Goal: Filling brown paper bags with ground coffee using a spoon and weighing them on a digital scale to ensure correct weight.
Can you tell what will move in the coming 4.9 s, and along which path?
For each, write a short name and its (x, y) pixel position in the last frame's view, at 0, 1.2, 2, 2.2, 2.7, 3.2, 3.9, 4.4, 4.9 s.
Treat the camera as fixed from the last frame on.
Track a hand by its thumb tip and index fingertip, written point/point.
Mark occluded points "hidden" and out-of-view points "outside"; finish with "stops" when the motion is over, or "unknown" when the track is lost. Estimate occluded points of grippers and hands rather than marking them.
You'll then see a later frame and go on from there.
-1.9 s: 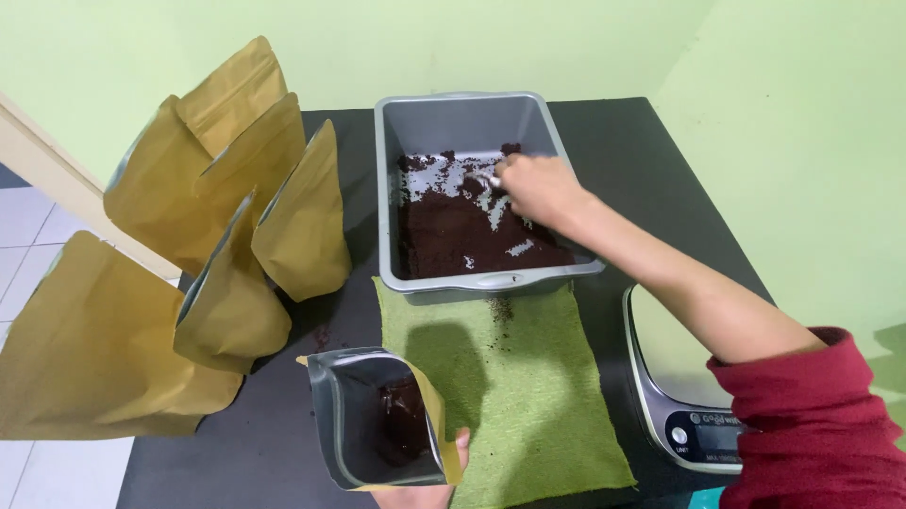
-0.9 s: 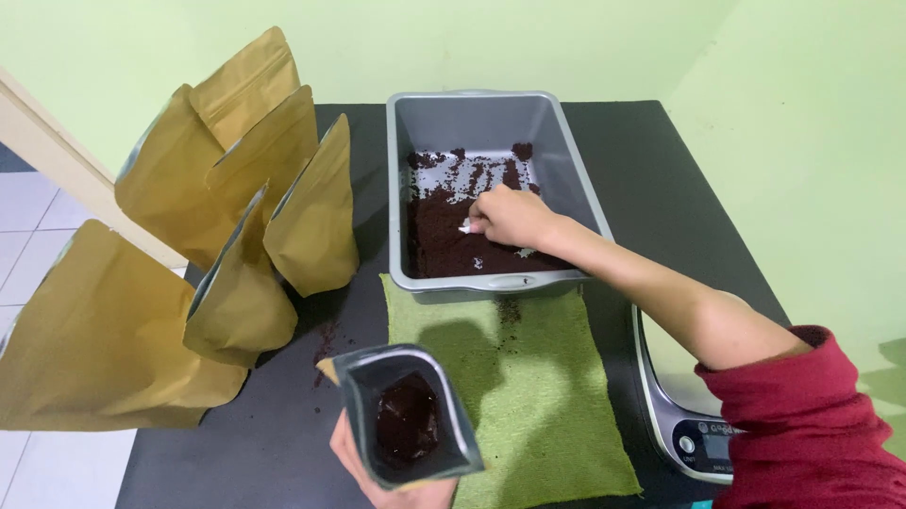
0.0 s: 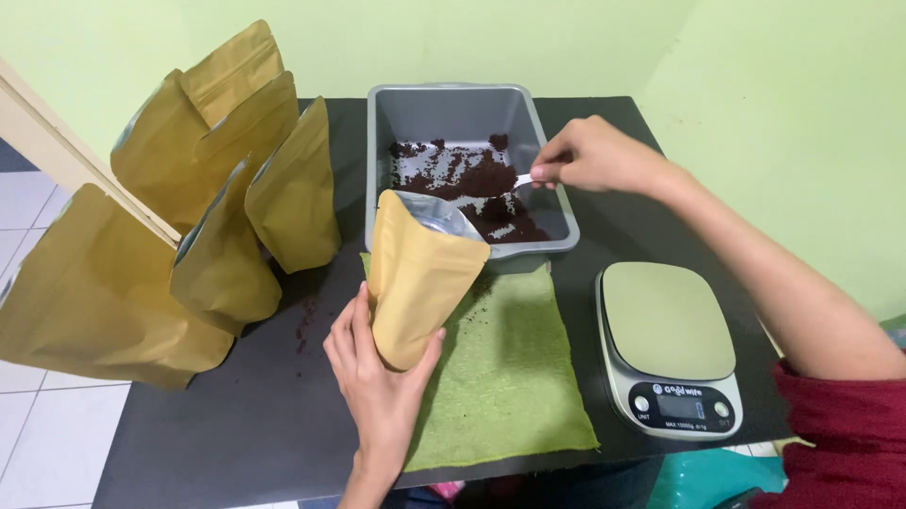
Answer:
brown paper pouch: (422, 276) (424, 253) (397, 61) (407, 48) (446, 97) (414, 92) (422, 89) (450, 92) (446, 90)
white plastic spoon: (515, 181) (505, 173) (471, 198) (470, 202) (476, 207) (514, 174) (533, 193) (498, 252) (516, 248)
left hand: (438, 333)/(363, 288) (444, 322)/(359, 263) (438, 156)/(316, 71) (450, 103)/(352, 43) (466, 152)/(381, 97) (451, 136)/(360, 93) (463, 106)/(368, 61) (458, 126)/(395, 74) (460, 122)/(394, 71)
right hand: (535, 174)/(537, 189) (542, 181)/(542, 173) (500, 193)/(492, 200) (493, 197)/(489, 202) (487, 207)/(487, 211) (530, 181)/(527, 169) (551, 213)/(543, 182) (502, 246)/(494, 229) outside

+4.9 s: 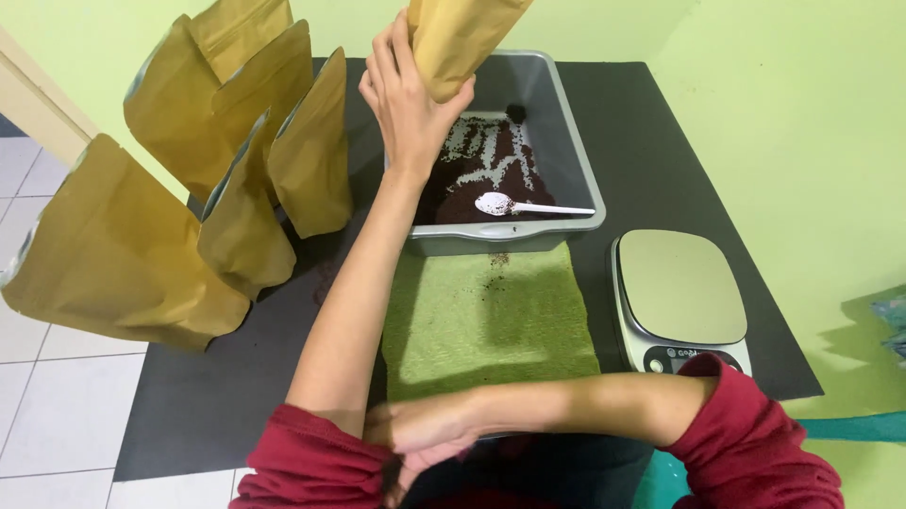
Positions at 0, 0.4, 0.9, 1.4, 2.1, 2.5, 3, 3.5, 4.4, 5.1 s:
brown paper pouch: (456, 40) (412, 34) (440, 5) (463, 2) (462, 13) (467, 18) (464, 13) (473, 39) (475, 57) (449, 22)
white plastic spoon: (527, 208) (527, 208) (508, 204) (478, 119) (484, 135) (463, 191) (471, 203) (556, 122) (580, 8) (566, 25)
left hand: (469, 76)/(402, 15) (451, 62)/(360, 19) (465, 79)/(385, 20) (480, 77)/(399, 8) (475, 84)/(401, 22) (474, 89)/(406, 24) (469, 88)/(399, 22) (450, 125)/(413, 37) (448, 143)/(419, 70) (452, 102)/(389, 32)
right hand: (354, 473)/(347, 485) (371, 379)/(365, 384) (519, 216)/(529, 204) (493, 134)/(484, 137) (518, 145)/(493, 132) (485, 187)/(472, 193) (484, 201)/(476, 204) (586, 120)/(569, 121) (618, 12)/(602, 15) (601, 45)/(592, 41)

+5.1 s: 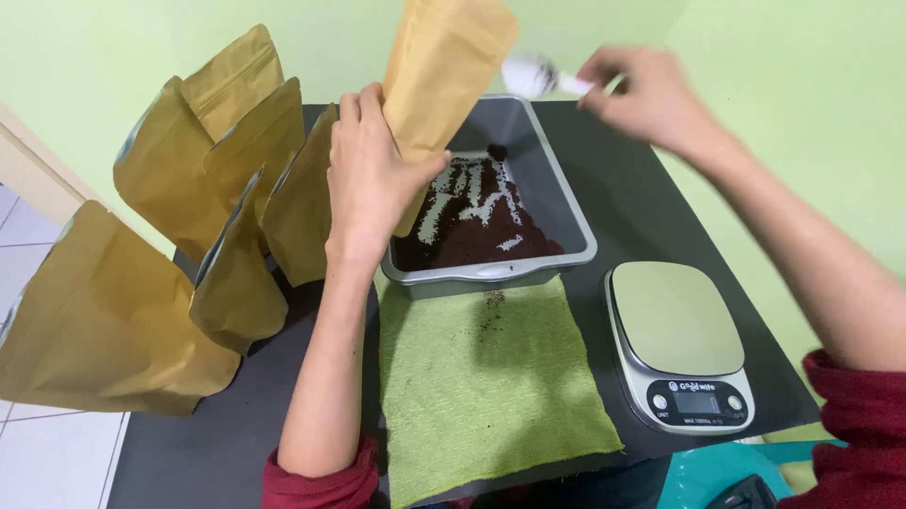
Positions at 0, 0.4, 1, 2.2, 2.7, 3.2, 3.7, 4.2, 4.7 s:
brown paper pouch: (442, 82) (431, 63) (451, 75) (448, 83) (455, 99) (461, 147) (469, 138) (421, 84) (425, 73)
white plastic spoon: (552, 79) (457, 176) (482, 188) (456, 255) (516, 190) (593, 96) (544, 101) (528, 104) (438, 220)
left hand: (447, 156)/(383, 93) (451, 126)/(369, 59) (455, 142)/(386, 71) (451, 149)/(385, 84) (450, 179)/(396, 110) (439, 227)/(403, 175) (444, 217)/(413, 157) (436, 144)/(366, 84) (447, 123)/(367, 57)
right hand: (586, 96)/(578, 93) (480, 192)/(466, 191) (522, 203)/(504, 182) (483, 239)/(476, 260) (546, 175)/(543, 195) (622, 87)/(628, 115) (547, 103)/(539, 104) (558, 111)/(559, 118) (457, 215)/(453, 223)

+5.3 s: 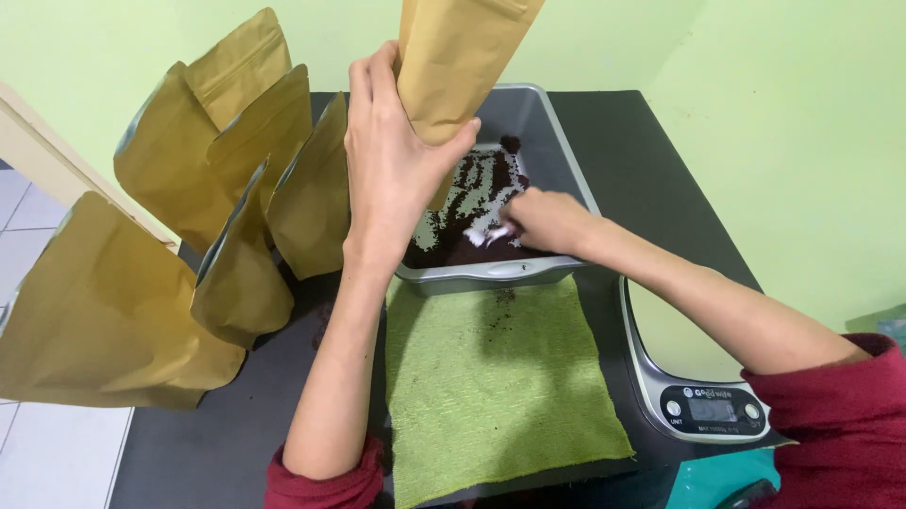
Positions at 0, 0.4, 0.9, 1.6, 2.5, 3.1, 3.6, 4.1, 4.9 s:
brown paper pouch: (457, 68) (456, 72) (464, 90) (472, 141) (437, 72) (448, 80) (451, 81) (450, 80) (463, 131)
white plastic spoon: (490, 233) (470, 251) (525, 190) (585, 102) (499, 172) (512, 175) (539, 233) (483, 251) (536, 184)
left hand: (474, 121)/(401, 51) (468, 128)/(397, 56) (443, 173)/(402, 101) (438, 216)/(416, 151) (451, 127)/(377, 56) (453, 136)/(385, 63) (454, 141)/(392, 75) (453, 140)/(387, 75) (431, 215)/(401, 140)
right hand: (533, 229)/(522, 227) (488, 235)/(485, 256) (555, 176)/(548, 199) (623, 89)/(625, 120) (536, 168)/(530, 174) (540, 156)/(537, 167) (555, 195)/(560, 210) (502, 232)/(500, 249) (553, 167)/(555, 185)

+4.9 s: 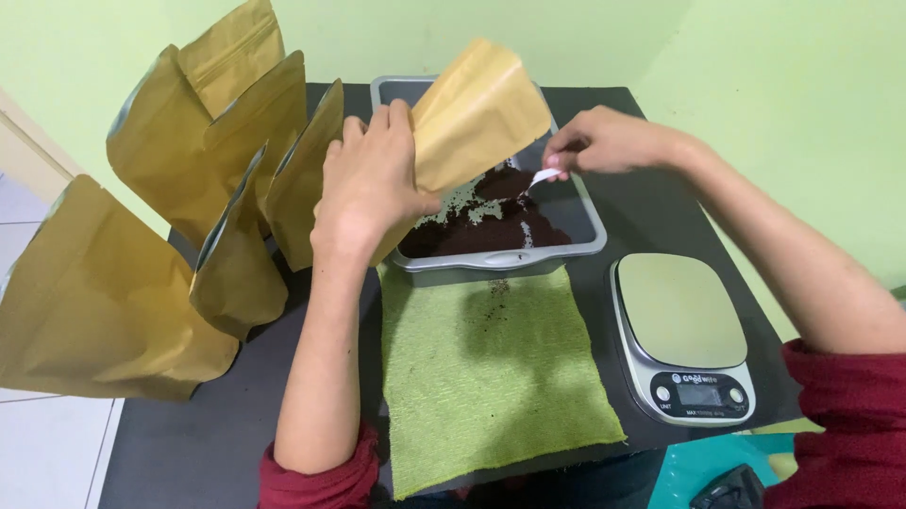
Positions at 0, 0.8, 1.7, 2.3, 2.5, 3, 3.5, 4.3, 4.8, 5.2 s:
brown paper pouch: (467, 123) (467, 137) (431, 74) (421, 79) (427, 78) (428, 79) (454, 86) (461, 124) (470, 117) (459, 99)
white plastic spoon: (537, 178) (574, 100) (515, 131) (455, 234) (468, 246) (477, 232) (522, 194) (605, 84) (545, 76) (582, 25)
left hand: (434, 208)/(404, 131) (437, 217)/(409, 148) (436, 144)/(377, 85) (455, 96)/(359, 30) (462, 106)/(366, 31) (448, 129)/(378, 61) (444, 164)/(394, 99) (430, 213)/(404, 141) (435, 203)/(411, 129) (438, 192)/(399, 112)
right hand: (554, 162)/(556, 179) (601, 81)/(612, 111) (546, 131)/(543, 134) (480, 223)/(469, 235) (497, 234)/(481, 250) (512, 213)/(488, 231) (551, 180)/(536, 197) (634, 77)/(629, 97) (578, 72)/(548, 75) (621, 46)/(611, 42)

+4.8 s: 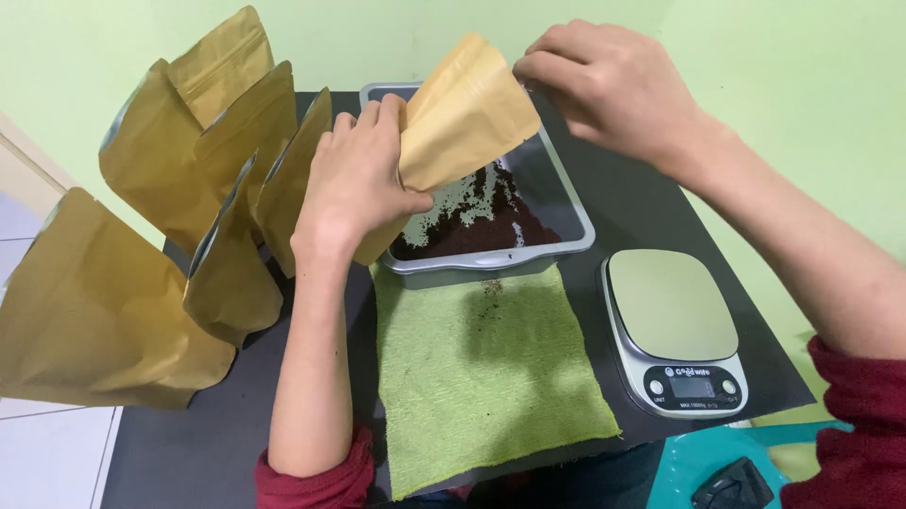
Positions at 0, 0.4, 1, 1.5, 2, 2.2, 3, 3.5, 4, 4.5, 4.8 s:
brown paper pouch: (457, 120) (446, 103) (577, 138) (662, 254) (606, 292) (617, 283) (605, 291) (772, 236) (760, 237) stops
white plastic spoon: (524, 78) (554, 29) (554, 238) stops
left hand: (425, 204)/(400, 133) (428, 193)/(387, 117) (551, 239)/(506, 137) (636, 361)/(596, 275) (567, 277)/(537, 287) (559, 271)/(562, 266) (530, 268)/(518, 247) (490, 252)/(472, 249) (492, 269)/(478, 261) (473, 277)/(466, 278) (463, 275)/(449, 278)
right hand: (557, 74)/(529, 78) (597, 47)/(587, 44) (605, 244)/(580, 223) (657, 311)/(655, 299) (617, 343)/(613, 344) (623, 332)/(623, 328) (628, 336)/(631, 334) (765, 287)/(783, 307) (747, 386)/(721, 376) (575, 384)/(585, 403) (582, 383)/(594, 405)

